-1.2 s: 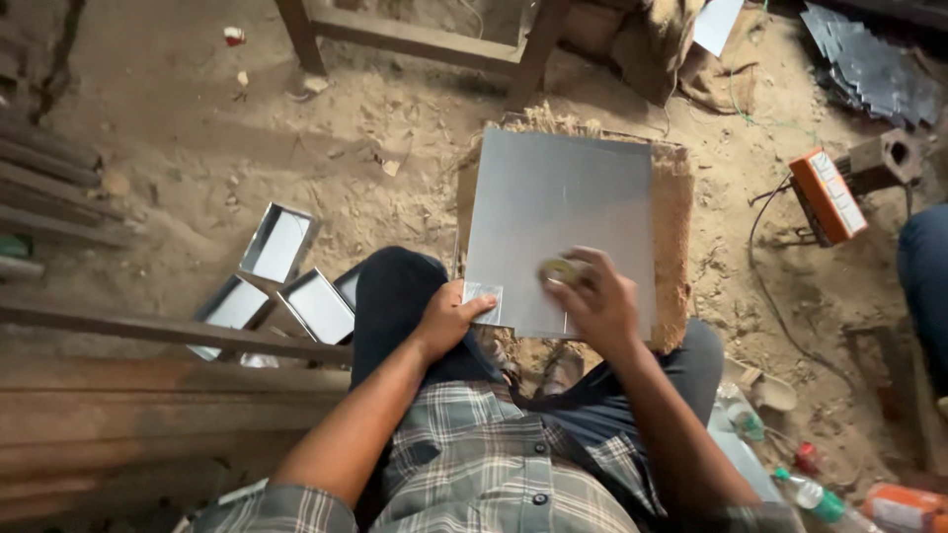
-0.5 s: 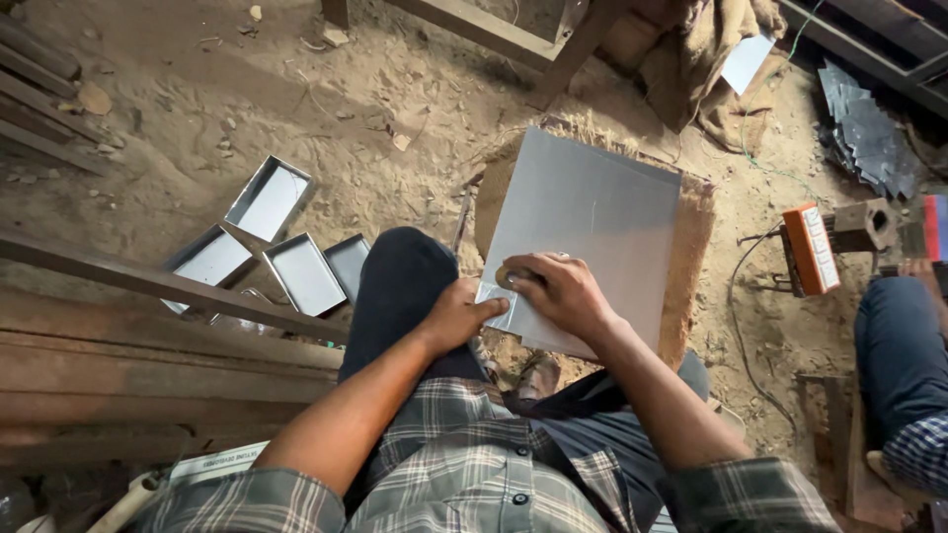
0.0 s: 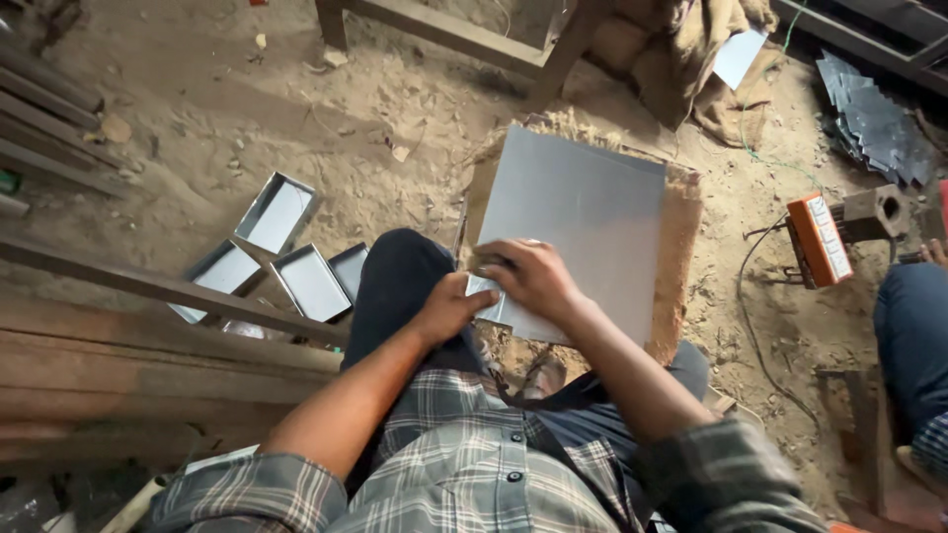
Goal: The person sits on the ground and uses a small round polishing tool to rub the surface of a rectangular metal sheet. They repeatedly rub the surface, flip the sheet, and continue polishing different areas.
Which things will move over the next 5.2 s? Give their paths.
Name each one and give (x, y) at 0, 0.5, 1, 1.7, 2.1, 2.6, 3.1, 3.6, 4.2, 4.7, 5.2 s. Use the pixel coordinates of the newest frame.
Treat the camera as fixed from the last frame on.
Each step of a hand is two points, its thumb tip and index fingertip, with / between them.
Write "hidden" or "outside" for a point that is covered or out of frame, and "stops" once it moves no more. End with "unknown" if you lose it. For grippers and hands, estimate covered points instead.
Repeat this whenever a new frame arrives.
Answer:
small round metal disc tool: (487, 264) (580, 309) outside (613, 381) (642, 363) (873, 415) (856, 390) (618, 359) (730, 365) (684, 366) (666, 343)
large rectangular metal sheet: (570, 232) (570, 232) (561, 252) (562, 302) (568, 313) (575, 270) (575, 270) (579, 274) (578, 248) stops
small square metal template: (484, 298) (466, 298) (457, 301) (511, 408) (392, 344) (443, 262) (467, 266) (476, 280) (457, 286) (468, 266) (470, 261)
left hand: (494, 296)/(497, 295) (482, 295)/(486, 297) (484, 303)/(461, 298) (519, 401)/(515, 406) (420, 310)/(423, 316) (449, 253)/(450, 255) (472, 257)/(472, 257) (483, 271)/(487, 267) (464, 275)/(464, 281) (476, 276)/(479, 238) (463, 262)/(458, 256)
right hand: (486, 271)/(481, 250) (583, 321)/(591, 291) outside (614, 377)/(608, 372) (641, 353)/(645, 348) (853, 389)/(852, 410) (824, 355)/(828, 369) (620, 363)/(625, 364) (729, 364)/(742, 366) (675, 360)/(678, 350) (654, 348)/(662, 339)

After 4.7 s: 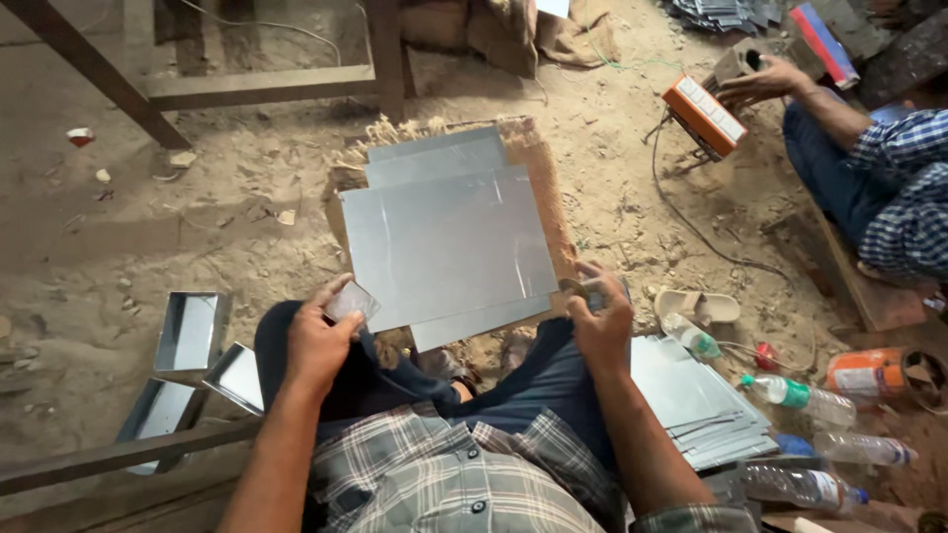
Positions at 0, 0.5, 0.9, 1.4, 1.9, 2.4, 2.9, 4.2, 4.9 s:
small round metal disc tool: (584, 295) (562, 282) (551, 289) (551, 283) (546, 280) stops
small square metal template: (351, 303) (359, 295) (367, 297) (379, 303) (374, 303) (372, 305) stops
left hand: (360, 310)/(348, 273) (349, 300)/(345, 296) (358, 297)/(353, 301) (358, 304)/(360, 305) (357, 304)/(350, 304) (372, 324)/(354, 306) (376, 328)/(351, 280) (378, 331)/(323, 279) (374, 325)/(352, 308)
right hand: (574, 294)/(574, 283) (554, 291)/(558, 279) (547, 287)/(550, 275) (550, 284)/(549, 271) (545, 284)/(543, 274) (546, 284)/(546, 276) (544, 282)/(546, 274) stops

